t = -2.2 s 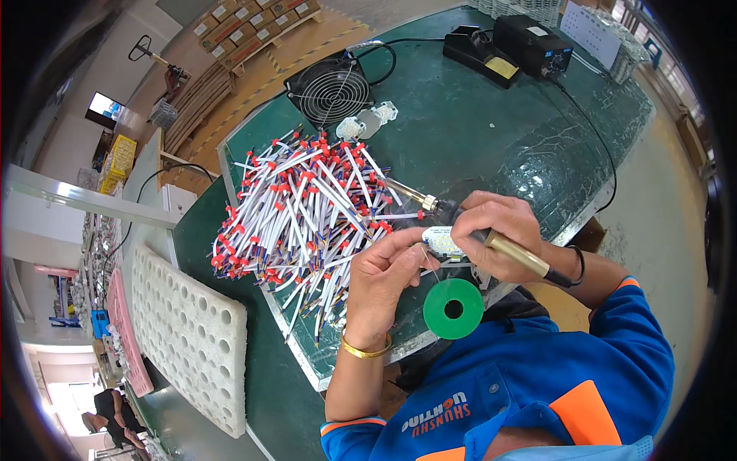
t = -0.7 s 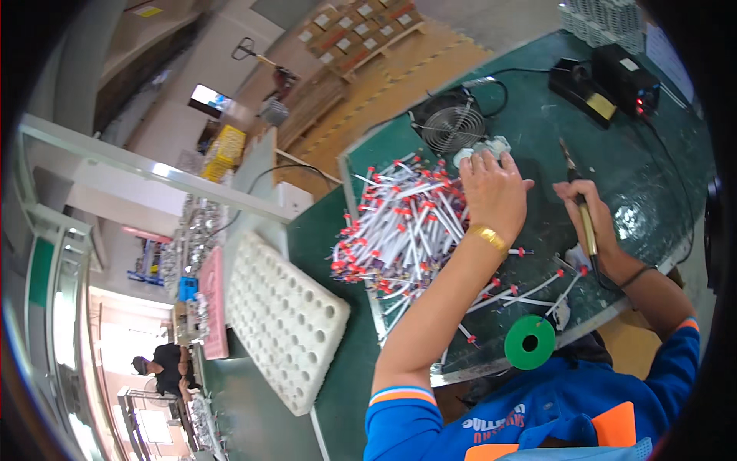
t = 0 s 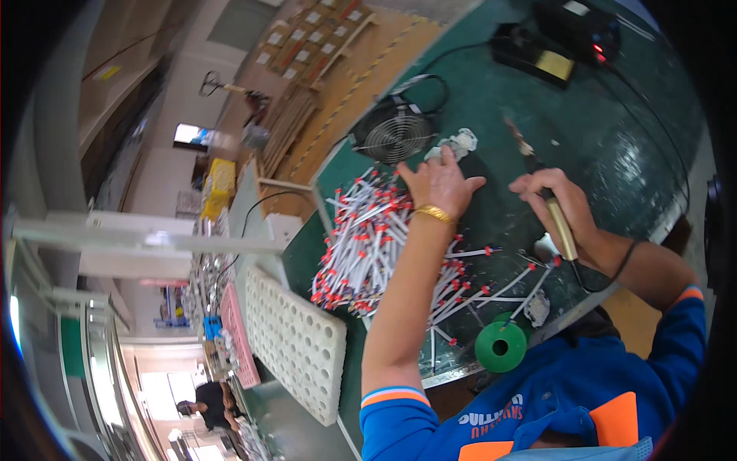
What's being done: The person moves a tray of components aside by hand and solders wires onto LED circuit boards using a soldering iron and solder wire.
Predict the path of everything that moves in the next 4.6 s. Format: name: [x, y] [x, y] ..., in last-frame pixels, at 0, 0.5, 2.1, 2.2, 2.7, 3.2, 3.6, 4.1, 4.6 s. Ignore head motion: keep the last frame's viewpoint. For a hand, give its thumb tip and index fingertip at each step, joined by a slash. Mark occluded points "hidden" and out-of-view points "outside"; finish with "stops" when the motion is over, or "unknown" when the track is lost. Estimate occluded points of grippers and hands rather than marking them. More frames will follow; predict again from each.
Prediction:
soldering iron with gold handle: [546, 191] [552, 178] [502, 207] [487, 232] [498, 230] [497, 228] [496, 249] [497, 233] [489, 235]
white LED circuit board: [438, 154] [493, 150] [488, 237] [473, 263] [467, 253] [467, 247] [465, 258] [467, 254] [466, 259]
white LED circuit board: [461, 143] [511, 145] [517, 159] stops
white wire with red grommet: hidden hidden [450, 254] [459, 258] [461, 257] [469, 268] [472, 266] [465, 263] [463, 275]
left hand: [477, 175]/[439, 145] [495, 184]/[482, 139] [462, 255]/[461, 237] [466, 259]/[468, 245] [446, 262]/[460, 250] [472, 271]/[472, 253] [475, 268]/[472, 254] [464, 267]/[463, 255] [472, 277]/[467, 260]
right hand: [528, 193]/[531, 186] [536, 186]/[538, 173] [506, 229]/[496, 210] [496, 255]/[485, 236] [485, 246]/[486, 230] [484, 244]/[488, 230] [490, 256]/[484, 253] [485, 246]/[484, 235] [481, 254]/[477, 240]

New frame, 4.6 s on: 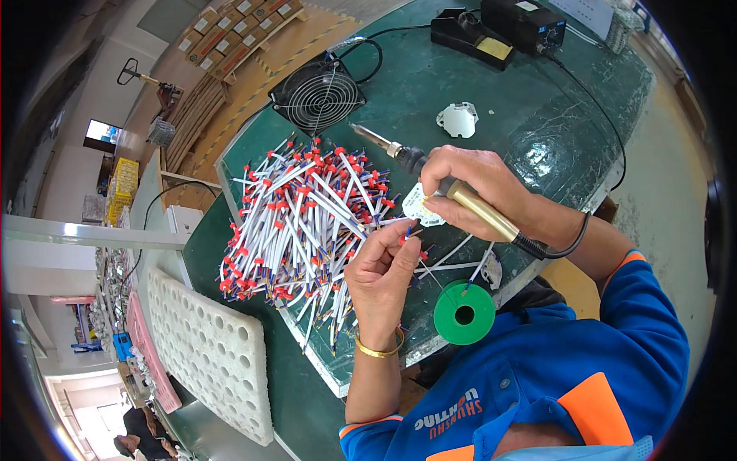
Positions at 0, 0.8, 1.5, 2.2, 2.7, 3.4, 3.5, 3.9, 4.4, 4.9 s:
soldering iron with gold handle: [442, 182] [432, 207] [514, 256] [521, 286] [514, 287] [439, 215] [443, 212] [460, 224] [491, 233] [533, 277]
white LED circuit board: [424, 205] [417, 227] [411, 230] [420, 236] [416, 229] [419, 231] [420, 228] [423, 231] [435, 245] [447, 266]
white wire with red grommet: [405, 241] [412, 245] [403, 254] [409, 259] [407, 254] [409, 250] [409, 246] [411, 242] [418, 245] [429, 262]
left hand: [417, 241]/[408, 224] [421, 246]/[414, 251] [405, 255]/[405, 258] [412, 263]/[411, 261] [410, 256]/[408, 261] [418, 250]/[415, 243] [410, 247]/[408, 233] [407, 249]/[410, 229] [413, 251]/[415, 239] [425, 271]/[427, 261]
right hand: [432, 207]/[431, 187] [424, 230]/[425, 213] [514, 295]/[505, 261] [522, 288]/[513, 296] [512, 282]/[502, 286] [428, 230]/[422, 216] [432, 227]/[428, 216] [436, 234]/[443, 229] [470, 252]/[473, 237] [536, 286]/[524, 287]

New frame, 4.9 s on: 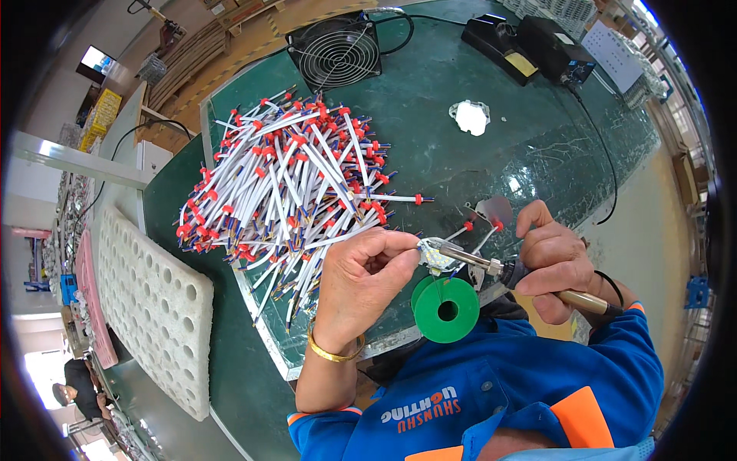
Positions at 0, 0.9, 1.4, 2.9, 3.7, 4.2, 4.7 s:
soldering iron with gold handle: [532, 282] [513, 291] [476, 236] [484, 112] [501, 133] [482, 159] [472, 155]
white LED circuit board: [440, 255] [435, 244] [441, 241] [494, 199] [494, 199] hidden hidden
white LED circuit board: [470, 116] [470, 116] [470, 116] [466, 114] [459, 156] [427, 196] [433, 183]
white wire with red grommet: [417, 248] [413, 239] [417, 235] [448, 251] stops
white wire with red grommet: hidden hidden hidden [399, 197] [404, 200] [386, 208] [395, 206]
left hand: [414, 256]/[417, 246] [408, 246]/[413, 239] [417, 238]/[423, 231] [443, 221]/[450, 196] [414, 203]/[412, 193] [393, 210]/[385, 192] [395, 207]/[399, 192]
right hand: [531, 292]/[523, 291] [508, 286]/[496, 296] [459, 247]/[462, 232] [475, 129]/[482, 108] [469, 165]/[485, 135] [440, 194]/[456, 160] [442, 182]/[449, 155]

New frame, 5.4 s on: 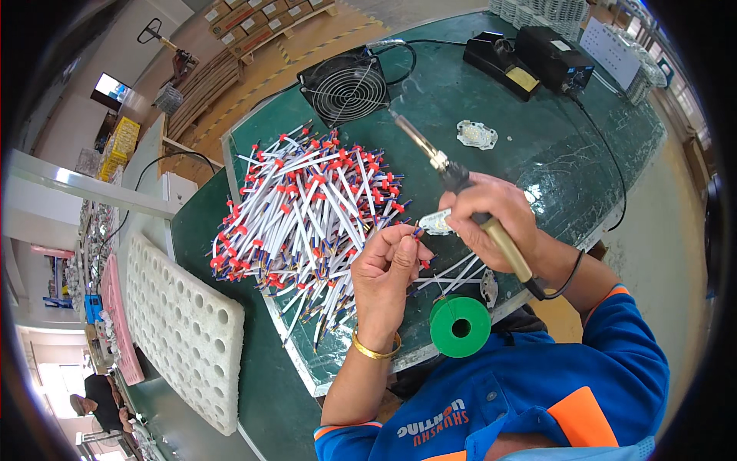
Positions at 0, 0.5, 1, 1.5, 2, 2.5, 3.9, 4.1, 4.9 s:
soldering iron with gold handle: [478, 213] [484, 190] [456, 197] [431, 228] [434, 222] [558, 279] [534, 306] [535, 301] [452, 238]
white LED circuit board: [439, 222] [450, 208] [447, 222] [438, 248] [435, 247] [416, 246] [424, 258] [424, 254] [429, 253]
white wire with red grommet: [412, 239] [410, 249] [424, 247] [418, 254] [411, 262] [405, 270] [420, 280] [421, 278] [423, 266]
left hand: [409, 237]/[415, 229] [424, 243]/[421, 230] [427, 252]/[422, 236] [435, 269]/[435, 266] [430, 266]/[428, 275] [412, 267]/[421, 263] [418, 282]/[427, 274] [419, 278]/[428, 273] [426, 269]/[436, 264]
right hand: [451, 220]/[456, 205] [462, 204]/[465, 190] [446, 214]/[442, 196] [440, 254]/[427, 233] [435, 254]/[427, 230] [556, 330]/[535, 290] [526, 302]/[513, 318] [525, 298]/[512, 313] [444, 248]/[436, 237]

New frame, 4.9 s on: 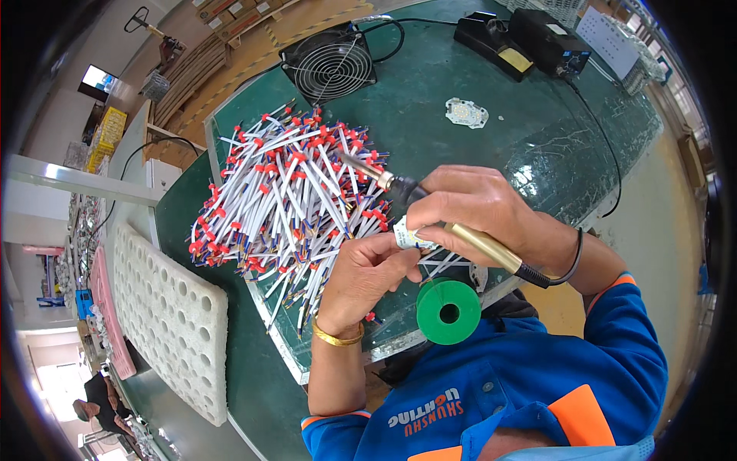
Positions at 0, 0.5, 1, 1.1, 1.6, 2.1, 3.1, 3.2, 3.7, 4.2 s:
soldering iron with gold handle: [440, 218] [467, 222] [472, 223] [484, 223] [538, 274] [534, 289] [533, 293] [533, 294] [530, 291] [531, 274]
white LED circuit board: [415, 234] [424, 224] [430, 223] [431, 228] [440, 265] [441, 266] [442, 265] [442, 265] [440, 261] [436, 253]
white wire with red grommet: [406, 249] [406, 242] [406, 237] [404, 236] [412, 265] hidden hidden hidden hidden [409, 254]
left hand: [413, 251]/[423, 246] [408, 240]/[421, 225] [406, 234]/[417, 219] [409, 236]/[417, 224] [414, 269]/[423, 256] [417, 269]/[428, 252] [416, 268]/[426, 252] [415, 268]/[426, 251] [414, 266]/[424, 254] [407, 254]/[420, 242]
right hand: [431, 228]/[422, 216] [441, 227]/[448, 222] [445, 225]/[457, 217] [458, 226]/[465, 217] [534, 317]/[519, 281] [528, 301]/[519, 306] unknown

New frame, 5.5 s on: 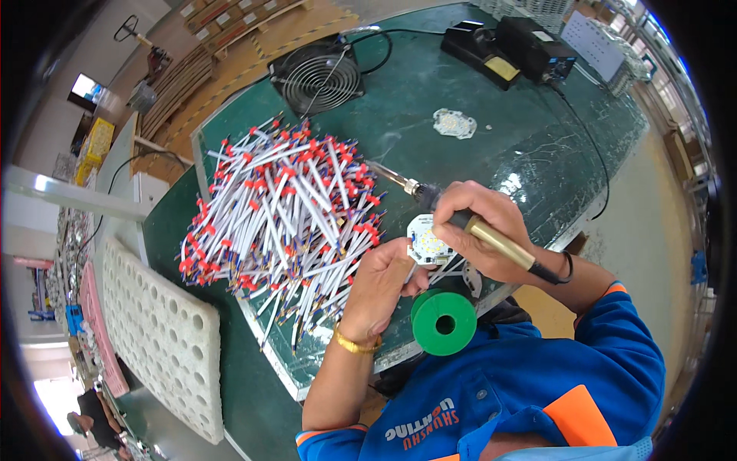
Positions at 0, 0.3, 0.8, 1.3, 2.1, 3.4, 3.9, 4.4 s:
soldering iron with gold handle: [459, 217] [488, 114] [460, 119] [480, 130] [440, 200] [454, 197] [453, 198] [450, 208]
white LED circuit board: [431, 240] [462, 223] [427, 225] [427, 225] hidden hidden hidden hidden
white LED circuit board: [454, 123] [454, 123] [450, 130] [456, 141] [410, 224] [411, 219] [407, 209] [408, 222]
white wire with red grommet: [411, 271] [448, 250] [419, 271] stops
white wire with red grommet: hidden hidden [388, 271] [403, 262] [378, 237] [395, 244] stops
left hand: [416, 246]/[429, 259] [434, 257]/[440, 240] [378, 236]/[386, 224] [406, 267]/[403, 251] [389, 239]/[385, 224] [405, 244]/[405, 233] [405, 245]/[406, 232] [408, 245]/[409, 240]
right hand: [441, 231]/[448, 218] [471, 128]/[475, 112] [452, 140]/[453, 116] [460, 146]/[467, 127] [426, 230]/[427, 202] [428, 218]/[438, 191] [425, 211]/[437, 189] [427, 222]/[435, 200]

